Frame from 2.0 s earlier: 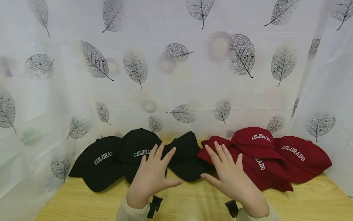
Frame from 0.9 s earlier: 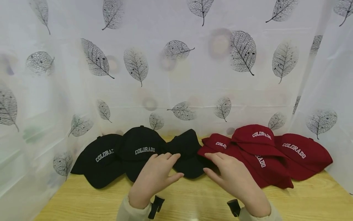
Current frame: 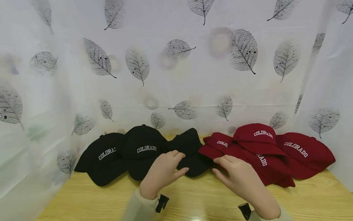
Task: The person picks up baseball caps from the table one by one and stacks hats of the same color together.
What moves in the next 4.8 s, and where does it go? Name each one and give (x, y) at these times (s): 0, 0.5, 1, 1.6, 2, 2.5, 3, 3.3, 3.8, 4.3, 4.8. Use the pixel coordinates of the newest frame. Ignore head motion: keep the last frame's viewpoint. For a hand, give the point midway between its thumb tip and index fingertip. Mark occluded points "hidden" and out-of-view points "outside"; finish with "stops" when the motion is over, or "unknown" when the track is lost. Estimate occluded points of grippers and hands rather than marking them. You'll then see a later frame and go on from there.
plain black baseball cap: (189, 151) (189, 151) (189, 151) (187, 148) (188, 148) (188, 148) (187, 148) (187, 147) (188, 148) (188, 156) (185, 179)
left hand: (186, 164) (201, 168) (204, 170) (201, 170) (200, 170) (200, 170) (200, 169) (199, 165) (195, 160) (193, 169) (194, 215)

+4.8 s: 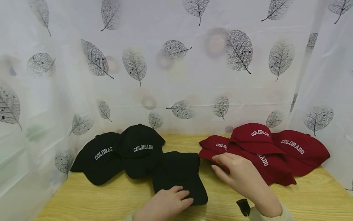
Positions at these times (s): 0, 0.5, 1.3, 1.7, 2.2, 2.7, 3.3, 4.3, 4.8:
plain black baseball cap: (178, 176) (179, 182) (176, 183) (176, 181) (182, 185) (180, 188) (178, 189) (180, 191) (178, 195)
left hand: (190, 212) (181, 209) (163, 159) (164, 151) (171, 158) (175, 165) (168, 167) (163, 163) (154, 164)
right hand: (213, 165) (211, 166) (202, 161) (202, 158) (199, 154) (204, 164) (203, 163) (199, 164) (196, 164)

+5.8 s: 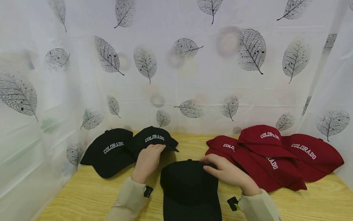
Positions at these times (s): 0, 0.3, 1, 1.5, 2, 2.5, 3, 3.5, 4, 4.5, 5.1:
black COLORADO baseball cap: (153, 143) (156, 141) (170, 132) (183, 133) (191, 138) (196, 142) (204, 148) (197, 168) (192, 178) (188, 183) (189, 188)
left hand: (162, 149) (160, 144) (164, 144) (173, 148) (180, 158) (186, 164) (190, 164) (166, 140) (167, 149) (169, 155) (166, 164)
right hand: (201, 165) (200, 166) (204, 156) (218, 142) (227, 134) (228, 136) (227, 140) (224, 151) (214, 158) (217, 160) (213, 168)

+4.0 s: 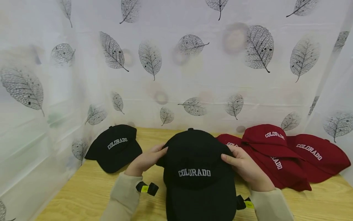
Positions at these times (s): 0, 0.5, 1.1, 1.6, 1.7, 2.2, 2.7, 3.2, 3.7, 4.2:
black COLORADO baseball cap: (197, 176) (193, 180) (193, 185) (188, 184) (187, 183) (187, 184) (187, 183) (187, 184) stops
left hand: (171, 146) (172, 152) (169, 161) (167, 159) (167, 156) (169, 151) (174, 148) (172, 150) (169, 154) (163, 162)
right hand: (219, 156) (221, 158) (217, 166) (213, 167) (212, 167) (210, 166) (204, 154) (204, 156) (204, 158) (210, 164)

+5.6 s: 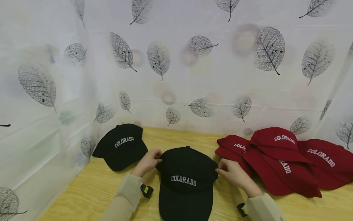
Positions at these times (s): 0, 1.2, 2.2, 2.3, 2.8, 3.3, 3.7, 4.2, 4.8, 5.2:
black COLORADO baseball cap: (186, 183) (182, 176) (179, 172) stops
black COLORADO baseball cap: (121, 146) (121, 146) (121, 146) (121, 146) (122, 145) (121, 145) (121, 143) (127, 141) (147, 123) (170, 132)
left hand: (162, 160) (160, 173) (147, 158) (144, 157) (135, 159) (131, 160) (131, 152) (132, 143) (141, 136) (160, 151)
right hand: (217, 171) (202, 183) (199, 180) stops

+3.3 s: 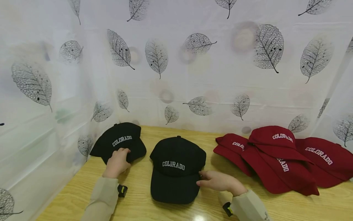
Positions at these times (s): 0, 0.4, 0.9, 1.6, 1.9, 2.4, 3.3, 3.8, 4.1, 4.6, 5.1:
black COLORADO baseball cap: (119, 144) (119, 142) (124, 140) (145, 122) (168, 130) (190, 151) (203, 178) (195, 191) (183, 184) (176, 176) (176, 164)
left hand: (129, 159) (129, 151) (129, 142) (139, 135) (157, 150) (176, 172) (173, 158) (164, 161) (155, 148) (144, 140) (145, 137)

